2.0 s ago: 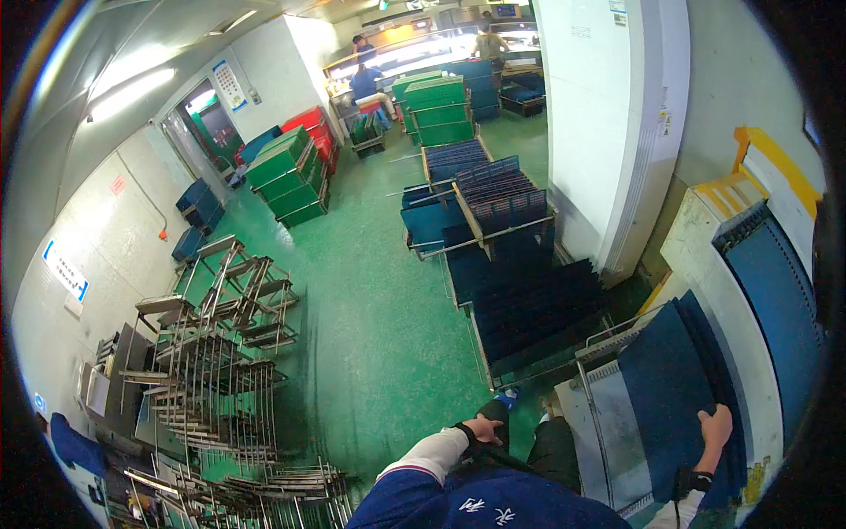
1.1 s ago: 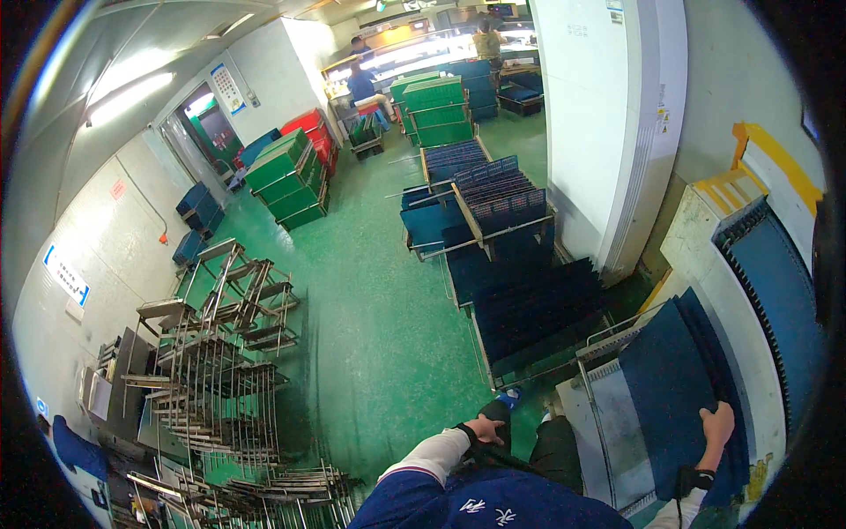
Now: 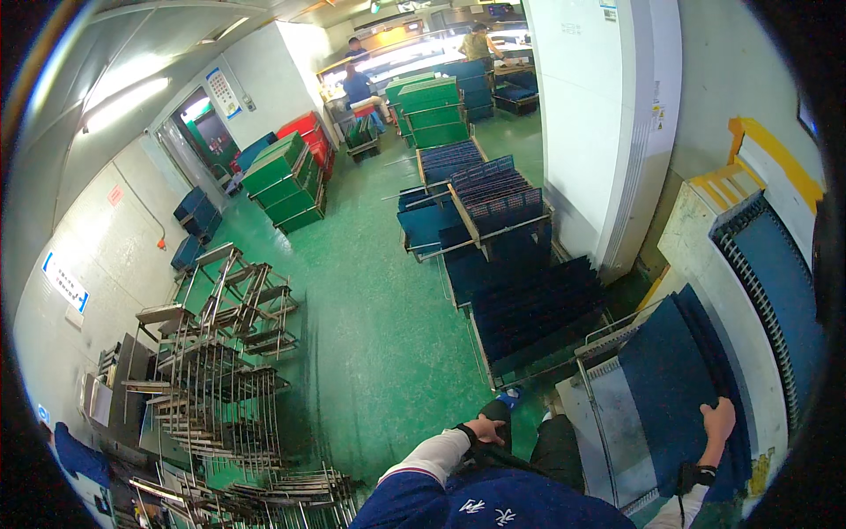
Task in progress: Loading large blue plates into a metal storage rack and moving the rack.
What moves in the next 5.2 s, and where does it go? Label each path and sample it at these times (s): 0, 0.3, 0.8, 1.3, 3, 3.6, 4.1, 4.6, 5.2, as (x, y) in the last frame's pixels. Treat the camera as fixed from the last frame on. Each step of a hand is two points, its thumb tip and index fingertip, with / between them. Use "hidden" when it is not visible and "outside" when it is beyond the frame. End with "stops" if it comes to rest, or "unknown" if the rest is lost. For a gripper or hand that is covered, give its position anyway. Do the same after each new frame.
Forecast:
large blue plate: (669, 393) (669, 393) (669, 392) (669, 393) (776, 316) (751, 369) (752, 361) (753, 338) (763, 348)
left hand: (503, 444)/(504, 422) (504, 444)/(504, 422) (504, 444)/(503, 422) (503, 444)/(503, 421) (489, 441)/(492, 420) (494, 440)/(495, 419) (494, 440)/(494, 418) (482, 438)/(484, 417) (490, 439)/(489, 416)
right hand: (706, 411)/(722, 400) (706, 411)/(722, 401) (707, 411)/(722, 401) (706, 411)/(722, 400) (781, 419)/(781, 408) (732, 415)/(729, 416) (734, 400)/(727, 400) (738, 376)/(732, 374) (744, 376)/(736, 377)

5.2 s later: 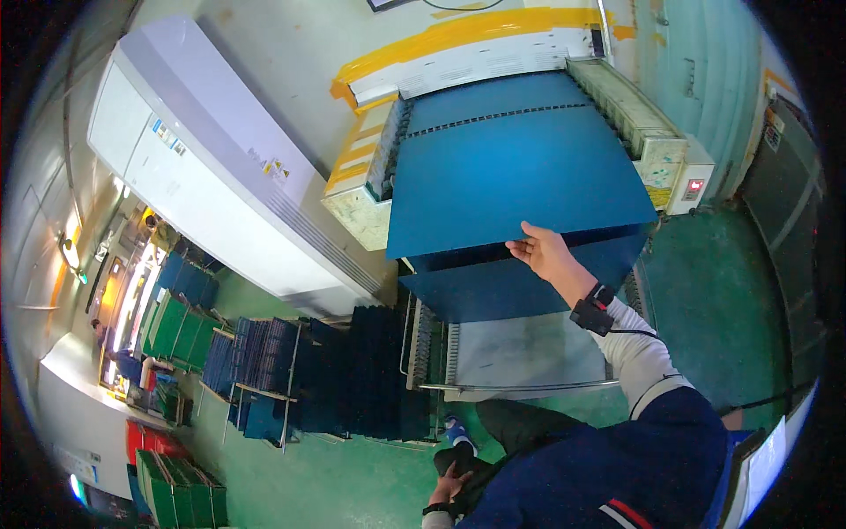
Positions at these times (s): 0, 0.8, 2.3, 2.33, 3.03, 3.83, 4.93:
large blue plate: (516, 179) (510, 169) (499, 157) (499, 157) (499, 157) (499, 157) hidden
large blue plate: (502, 291) (502, 291) (492, 309) (496, 306) (498, 300) (491, 302) (498, 299)
right hand: (523, 222)/(521, 230) (520, 212)/(517, 218) (523, 264)/(529, 257) (528, 268)/(533, 260) (527, 267)/(527, 255) (524, 265)/(522, 248) (526, 262)/(525, 246)

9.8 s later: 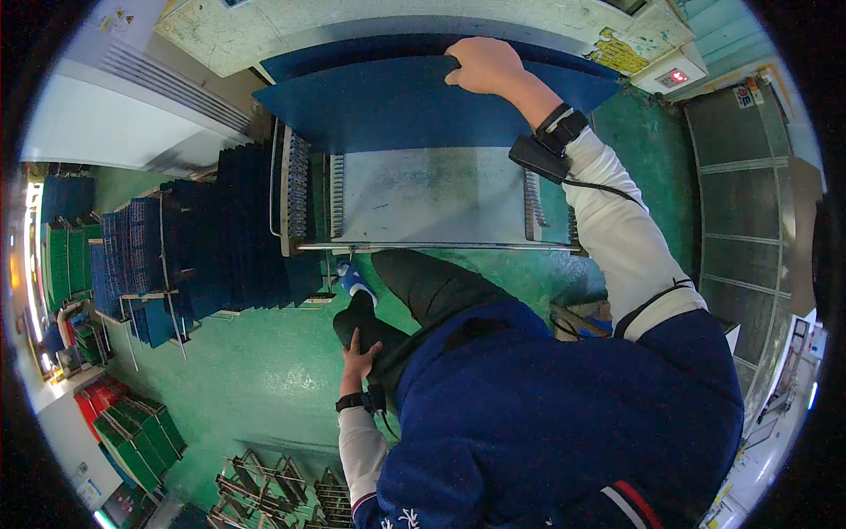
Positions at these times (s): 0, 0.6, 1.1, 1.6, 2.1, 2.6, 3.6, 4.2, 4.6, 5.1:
large blue plate: (427, 103) (427, 105) (426, 106) (414, 116) (404, 113) (429, 4) outside outside outside outside
left hand: (381, 346)/(355, 329) (381, 346)/(355, 328) (382, 344)/(356, 327) (382, 337)/(357, 322) (387, 335)/(360, 320) (390, 327)/(363, 311) (388, 336)/(362, 319) stops
right hand: (454, 78)/(453, 59) (455, 75)/(454, 60) (454, 76)/(454, 52) (453, 82)/(454, 59) (459, 80)/(460, 57) outside outside outside/(453, 6) outside/(449, 1) outside

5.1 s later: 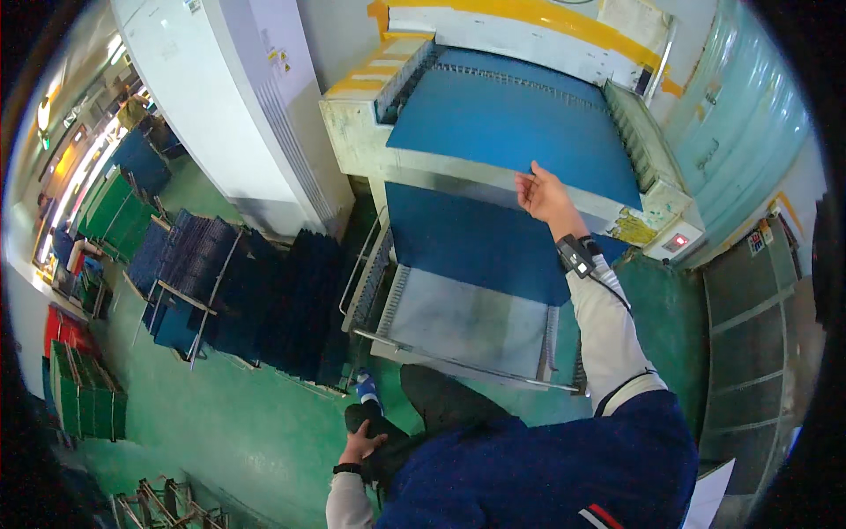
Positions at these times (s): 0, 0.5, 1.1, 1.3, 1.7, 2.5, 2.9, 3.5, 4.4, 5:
right hand: (533, 161)/(519, 175) (506, 217)/(497, 233) (540, 360)/(543, 360) (543, 372)/(546, 370) (544, 370)/(539, 362) (550, 378)/(546, 365) (548, 380)/(544, 369) (550, 381)/(545, 368) (561, 374)/(560, 371) (555, 357)/(556, 358)

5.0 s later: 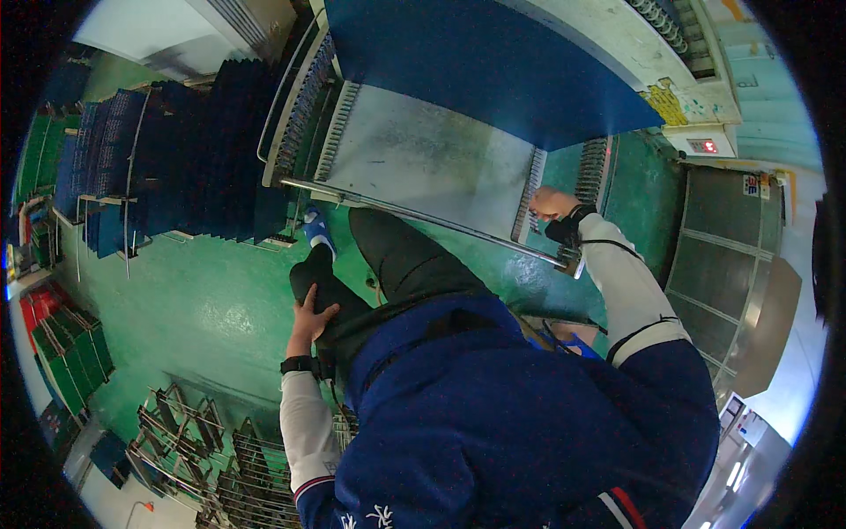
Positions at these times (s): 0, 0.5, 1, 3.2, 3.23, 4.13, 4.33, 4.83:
right hand: (535, 210)/(535, 211) (522, 218)/(520, 215) (524, 226)/(523, 226) (518, 235)/(524, 219) (518, 235)/(524, 219) (529, 142)/(529, 140) (559, 37)/(562, 28) (527, 46)/(538, 42)

